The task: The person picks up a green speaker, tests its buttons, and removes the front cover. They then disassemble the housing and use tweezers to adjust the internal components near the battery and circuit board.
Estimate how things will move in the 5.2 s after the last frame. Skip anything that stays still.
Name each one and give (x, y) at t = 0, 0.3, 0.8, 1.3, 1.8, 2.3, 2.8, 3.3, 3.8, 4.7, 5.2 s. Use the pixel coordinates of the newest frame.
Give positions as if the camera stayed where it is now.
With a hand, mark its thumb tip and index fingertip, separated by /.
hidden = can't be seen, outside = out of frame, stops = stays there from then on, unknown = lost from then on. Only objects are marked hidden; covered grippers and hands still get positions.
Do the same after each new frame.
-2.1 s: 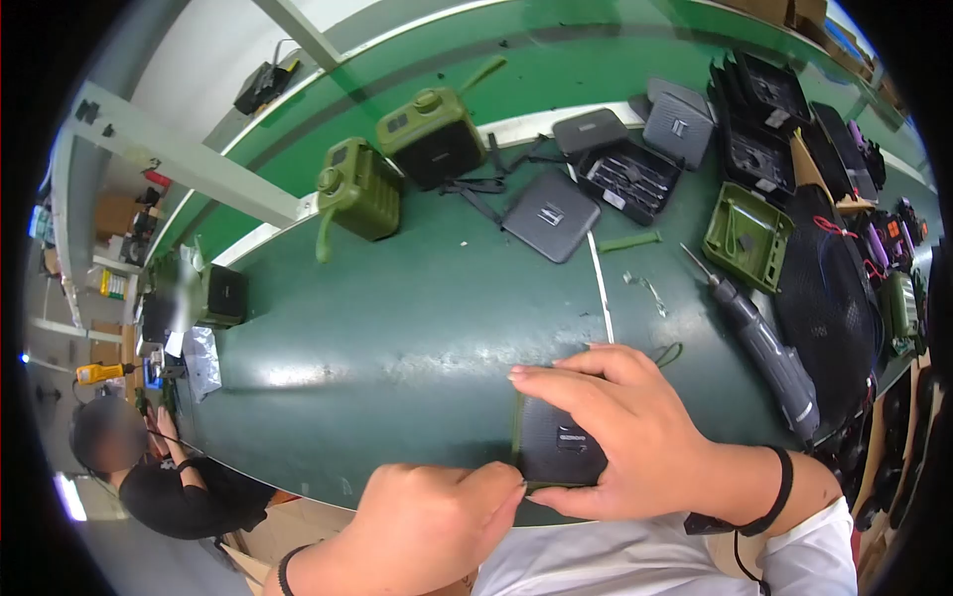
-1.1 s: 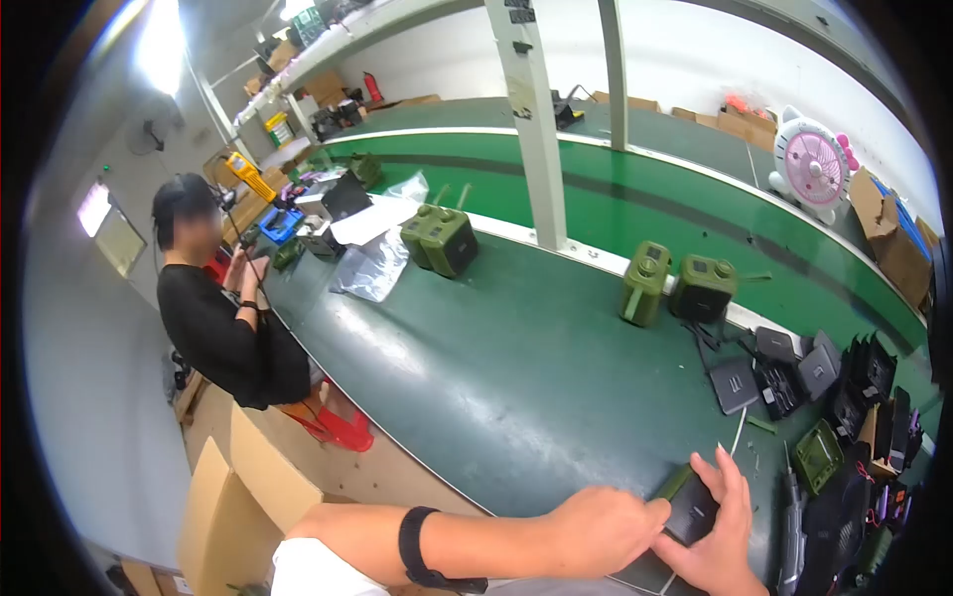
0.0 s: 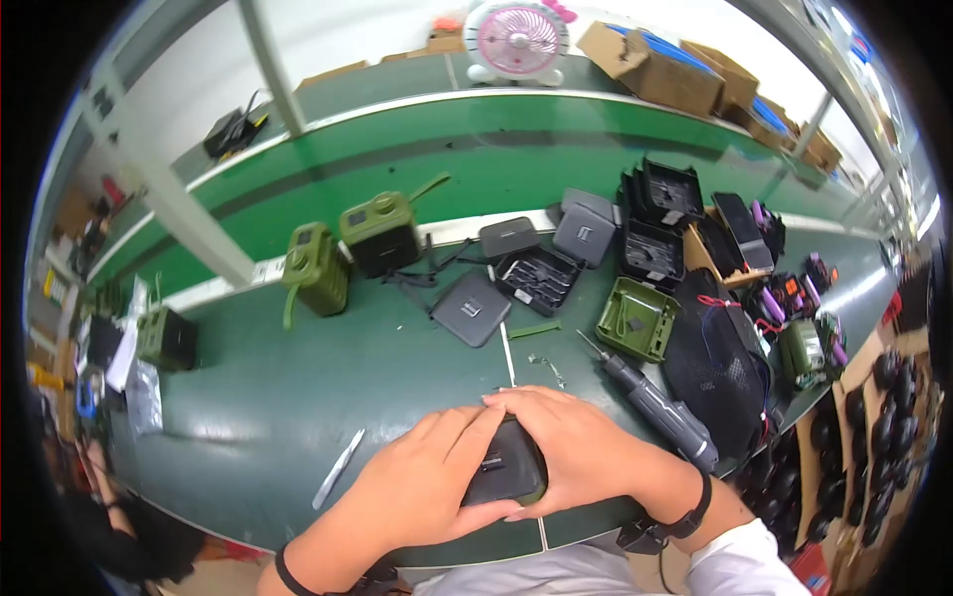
green speaker body: (515, 465) (513, 438) (493, 432) (480, 452) (478, 448) (475, 443) (475, 442) (474, 438) (463, 428) (468, 433) (469, 435)
black speaker front cover: (500, 465) (486, 446) (450, 463) (364, 411) stops
left hand: (507, 512)/(497, 413) (507, 493)/(505, 395) (486, 490)/(450, 402) (187, 341)/(160, 332) (166, 347)/(148, 343) (171, 352)/(147, 343) (172, 351)/(146, 337) (172, 353)/(145, 335) (143, 348)/(138, 341) (149, 345)/(134, 339) (151, 344)/(136, 336)
right hand: (514, 507)/(493, 400) (505, 484)/(511, 372) (500, 479)/(502, 364) (494, 503)/(475, 401) (487, 504)/(468, 401) (489, 506)/(472, 404) (489, 505)/(470, 403) stops

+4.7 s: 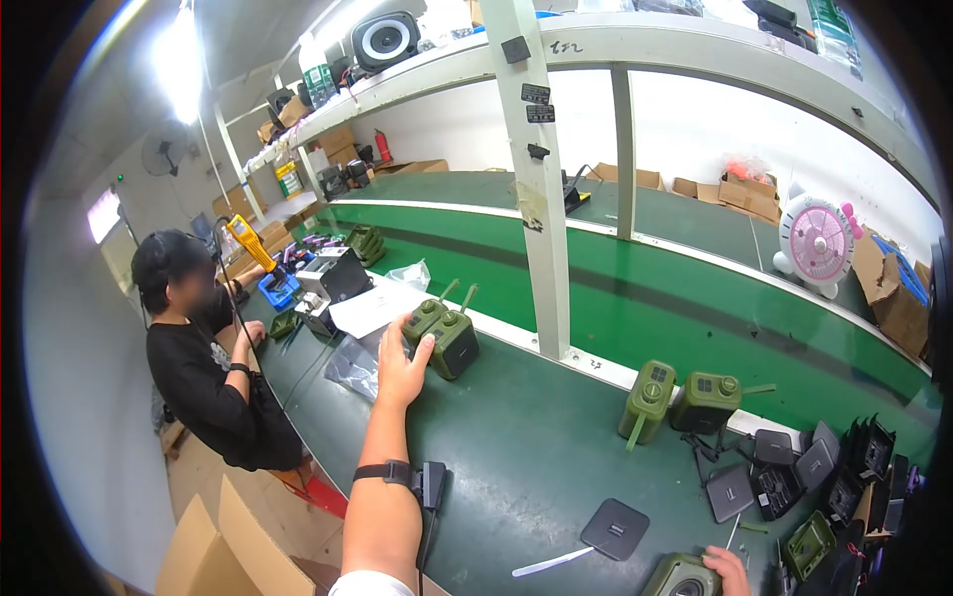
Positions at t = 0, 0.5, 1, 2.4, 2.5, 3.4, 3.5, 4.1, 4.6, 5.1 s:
green speaker body: (683, 580) (683, 581) outside outside stops
gray electric screwdriver: outside outside outside outside outside (780, 586) (780, 582) outside (781, 559) (794, 574)
loose green strap: (753, 527) (753, 527) (753, 527) (753, 527) (753, 527) (747, 527) (743, 533) (815, 509) (811, 525) (807, 540)
left hand: (428, 338)/(410, 318) (432, 339)/(415, 318) (371, 317)/(344, 300) unknown
right hand: outside/(707, 560) outside/(707, 559) outside/(707, 563) outside outside (749, 545)/(761, 532) (749, 544)/(759, 537) (819, 526)/(825, 526) (825, 528)/(837, 523) (774, 586)/(796, 556)

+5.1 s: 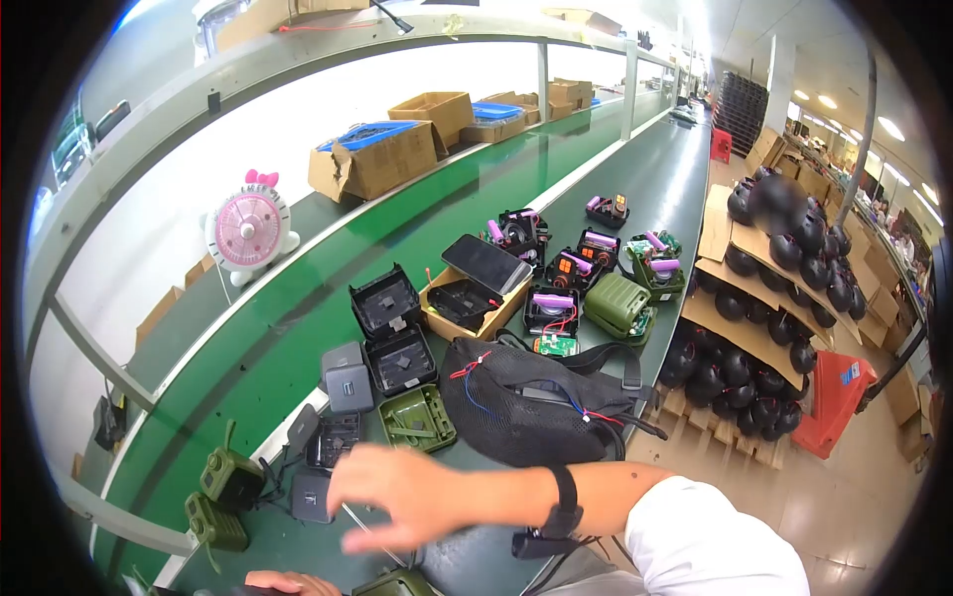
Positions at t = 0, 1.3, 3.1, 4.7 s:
green speaker body: (396, 586) outside outside hidden
gray electric screwdriver: (246, 592) outside hidden hidden
left hand: outside/(289, 581) outside outside unknown
right hand: (357, 545)/(345, 507) outside/(347, 595) outside unknown

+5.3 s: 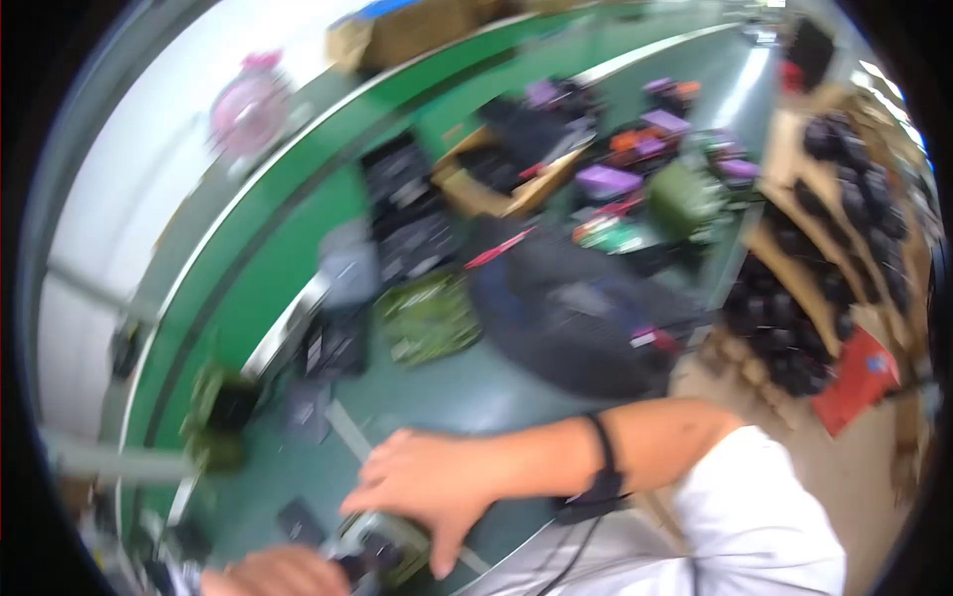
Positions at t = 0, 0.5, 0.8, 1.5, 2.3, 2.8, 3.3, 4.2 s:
green speaker body: (384, 545) (384, 541) (385, 543) (383, 541) (376, 555) (371, 564) (377, 537) (316, 503)
gray electric screwdriver: (335, 574) outside hidden hidden outside (588, 507) (483, 424) (440, 448)
left hand: outside outside outside outside outside (584, 538)/(565, 498) (444, 554)/(387, 504) (303, 482)/(345, 434)
right hand: (452, 553)/(349, 507) (451, 552)/(352, 509) (448, 554)/(352, 507) (444, 564)/(354, 518) (449, 576)/(354, 531) (585, 539)/(531, 484) (543, 462)/(492, 422) (360, 554)/(284, 452)

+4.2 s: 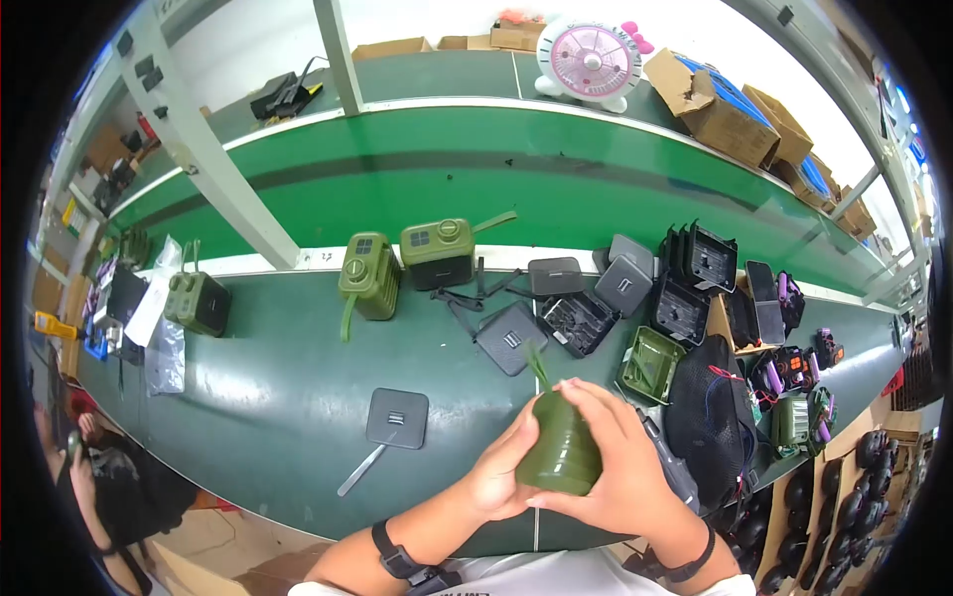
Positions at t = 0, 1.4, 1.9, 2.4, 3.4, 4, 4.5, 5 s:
green speaker body: (557, 444) (513, 442) (505, 439) (497, 439) (488, 458) (490, 461) (477, 479) (477, 479)
green speaker back shell: (578, 444) (638, 426) (624, 418) (621, 365) (532, 494) stops
green button panel with circuit board: hidden (551, 381) (520, 399) (513, 393) (507, 406) (506, 417) stops
left hand: (527, 412)/(567, 396) (472, 412)/(536, 391) (432, 411)/(531, 380) (434, 408)/(519, 377) (428, 420)/(520, 385) (432, 424)/(514, 387) (461, 416)/(472, 394) (482, 445)/(486, 416)
right hand: (537, 500)/(567, 389) (668, 435)/(647, 375) (660, 402)/(643, 381) (639, 365)/(650, 328) (562, 468)/(570, 428) (518, 454)/(527, 419) (516, 448)/(534, 429) (510, 447)/(524, 414)

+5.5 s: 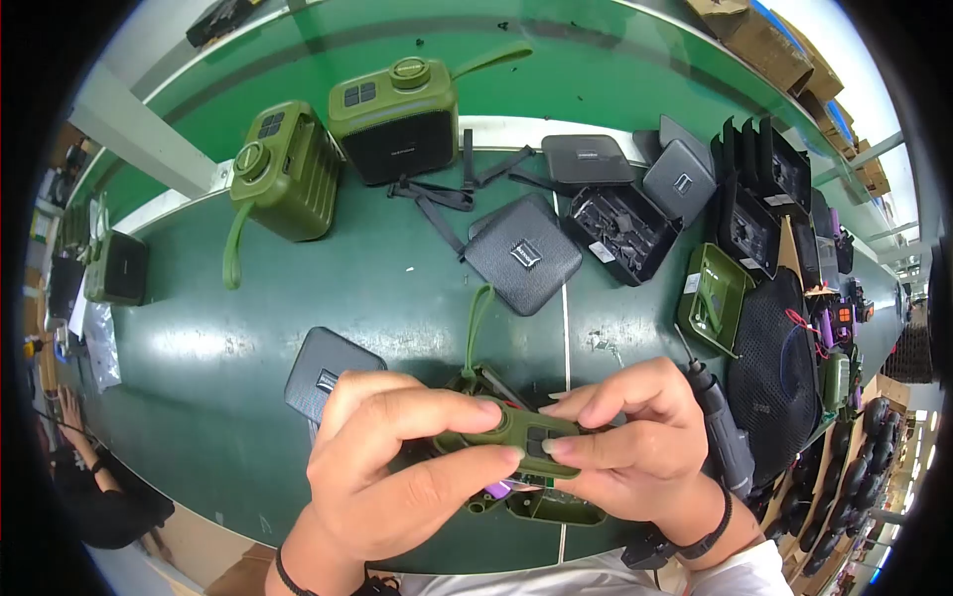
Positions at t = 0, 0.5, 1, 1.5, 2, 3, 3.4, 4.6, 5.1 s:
green button panel with circuit board: (514, 438) (513, 442) (515, 449) (512, 444) (511, 447) (514, 450) (514, 448) (513, 454) (480, 441)
left hand: (492, 464)/(497, 457) (491, 472)/(501, 460) (490, 475)/(510, 464) (490, 473)/(512, 458) (495, 475)/(504, 456) (490, 476)/(507, 452) (503, 476)/(512, 446) (472, 455)/(483, 429) (449, 447)/(448, 430)
right hand: (535, 472)/(556, 450) (526, 471)/(601, 402) (524, 481)/(580, 404) (527, 477)/(558, 432) (527, 479)/(557, 438) (516, 478)/(562, 404) (517, 476)/(551, 431) (508, 475)/(545, 445) (575, 466)/(586, 380)

